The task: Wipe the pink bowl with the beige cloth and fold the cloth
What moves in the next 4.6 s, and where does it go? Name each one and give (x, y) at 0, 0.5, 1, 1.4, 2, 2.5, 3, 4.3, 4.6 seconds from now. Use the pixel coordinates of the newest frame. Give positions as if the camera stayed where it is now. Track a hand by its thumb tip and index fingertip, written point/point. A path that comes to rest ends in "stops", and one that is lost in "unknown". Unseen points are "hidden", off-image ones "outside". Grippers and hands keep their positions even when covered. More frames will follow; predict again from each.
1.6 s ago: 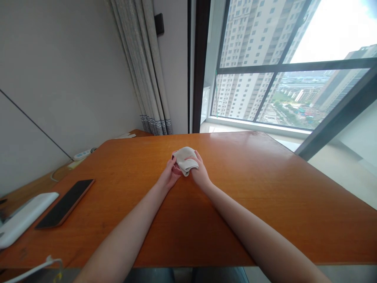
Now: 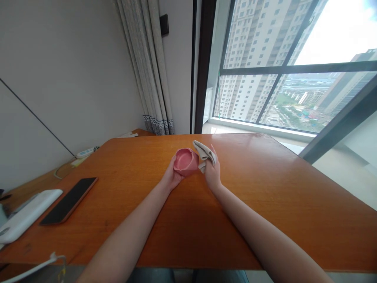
pink faceted bowl: (186, 162) (180, 157) (184, 163) (188, 159) (183, 160) (192, 171) (192, 166) stops
beige cloth: (204, 155) (190, 160) (195, 157) (199, 154) (195, 156) (195, 156) (199, 153) (202, 151) hidden
left hand: (177, 156)/(184, 155) (177, 156)/(179, 152) (176, 154)/(180, 153) (187, 161)/(187, 154) (176, 155)/(183, 152) (186, 160)/(190, 158) (182, 156)/(190, 155) (186, 163)/(187, 155) (184, 160)/(188, 156)
right hand: (206, 156)/(207, 146) (189, 165)/(197, 151) (193, 160)/(193, 150) (200, 161)/(204, 149) (195, 160)/(196, 151) (199, 156)/(195, 152) (201, 159)/(198, 151) (201, 157)/(198, 152) unknown

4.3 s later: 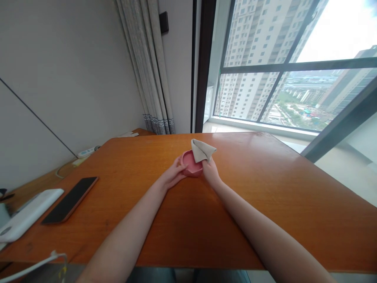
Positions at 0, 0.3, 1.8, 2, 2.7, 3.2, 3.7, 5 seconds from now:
pink faceted bowl: (191, 164) (191, 165) (186, 161) (192, 163) (190, 167) (190, 163) (172, 158) hidden
beige cloth: (202, 150) hidden (202, 160) (206, 155) (202, 157) (205, 156) (193, 168) (192, 169)
left hand: (187, 162)/(188, 154) (184, 159)/(188, 155) (175, 155)/(182, 153) (181, 156)/(188, 156) (180, 156)/(186, 155) (180, 156)/(187, 155) (166, 155)/(171, 153) (191, 168)/(190, 171)

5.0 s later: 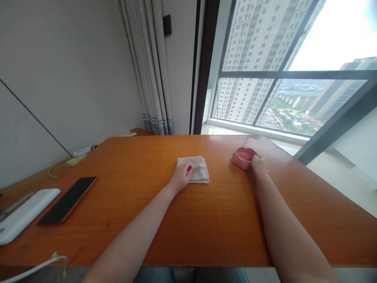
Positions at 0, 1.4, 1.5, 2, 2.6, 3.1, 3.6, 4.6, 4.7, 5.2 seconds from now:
beige cloth: (194, 170) (187, 162) (187, 163) (188, 166) (185, 165) (187, 164) (184, 163) (192, 168) (189, 169) (209, 178)
left hand: (193, 169)/(192, 172) (184, 171)/(184, 169) (185, 173)/(185, 170) (183, 166)/(183, 162) (170, 162)/(167, 159) (165, 164)/(160, 158) (179, 163)/(181, 158) (190, 168)/(194, 160) (184, 164)/(186, 156) (180, 167)/(179, 161)

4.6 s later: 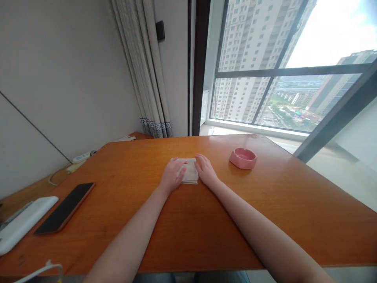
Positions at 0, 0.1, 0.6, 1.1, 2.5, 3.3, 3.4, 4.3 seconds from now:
pink faceted bowl: (243, 159) (243, 159) (243, 159) (243, 159) (243, 159) (242, 157) (242, 157) (145, 155)
beige cloth: (187, 171) (185, 171) (205, 180) (265, 192) (271, 192) stops
left hand: (186, 170)/(190, 162) (181, 166)/(182, 158) (177, 169)/(177, 163) (178, 170)/(177, 163) (183, 175)/(189, 171) (186, 174)/(185, 177) (186, 174)/(185, 177) (154, 166)/(149, 162)
right hand: (195, 163)/(193, 158) (190, 168)/(188, 161) (216, 183)/(212, 179) (254, 181)/(247, 175) (182, 173)/(177, 169) (236, 160)/(239, 161) (234, 160)/(237, 163) (196, 170)/(193, 162)

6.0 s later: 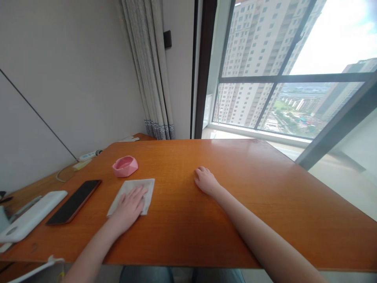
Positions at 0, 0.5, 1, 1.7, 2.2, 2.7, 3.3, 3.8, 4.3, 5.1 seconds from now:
pink faceted bowl: (125, 166) (125, 166) (125, 166) (125, 166) (125, 166) (147, 163) (169, 160) (185, 167) (187, 170) (188, 170)
beige cloth: (133, 197) (107, 199) (107, 199) (107, 199) (107, 199) (107, 199) (107, 199) (107, 199) (107, 199) (116, 199)
left hand: (141, 201)/(147, 192) (162, 178)/(161, 175) (189, 167)/(190, 169) stops
right hand: (196, 178)/(194, 174) (195, 170)/(196, 166) (191, 169)/(187, 168) (192, 169)/(188, 169) (192, 170)/(187, 168) (192, 171)/(187, 168) (193, 162)/(195, 154) (194, 167)/(188, 163) (196, 166)/(190, 162) (197, 161)/(193, 160)

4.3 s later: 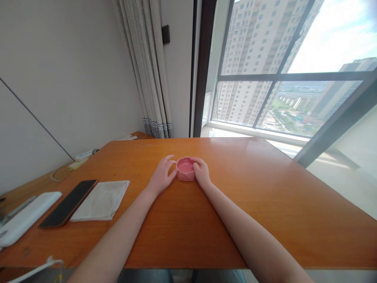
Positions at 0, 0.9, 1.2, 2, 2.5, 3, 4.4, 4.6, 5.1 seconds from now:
pink faceted bowl: (186, 169) (187, 169) (187, 169) (186, 168) (182, 163) (181, 161) (185, 159) (184, 159) (180, 160)
beige cloth: (103, 200) (113, 200) (152, 163) (190, 166) (184, 169) (186, 169) (190, 174) (189, 172) (186, 172)
left hand: (175, 169)/(176, 165) (111, 197)/(100, 197) (149, 163)/(150, 160) (182, 165)/(179, 159) (179, 164)/(178, 159) (181, 165)/(177, 163) (187, 168)/(177, 155) (185, 165)/(179, 160) (181, 163)/(175, 159)
right hand: (196, 165)/(190, 161) (196, 160)/(193, 159) (199, 152)/(191, 151) (185, 180)/(181, 171) (180, 177)/(176, 172) (183, 174)/(177, 171) (183, 173)/(180, 168) (181, 173)/(179, 168) (181, 175)/(177, 170)

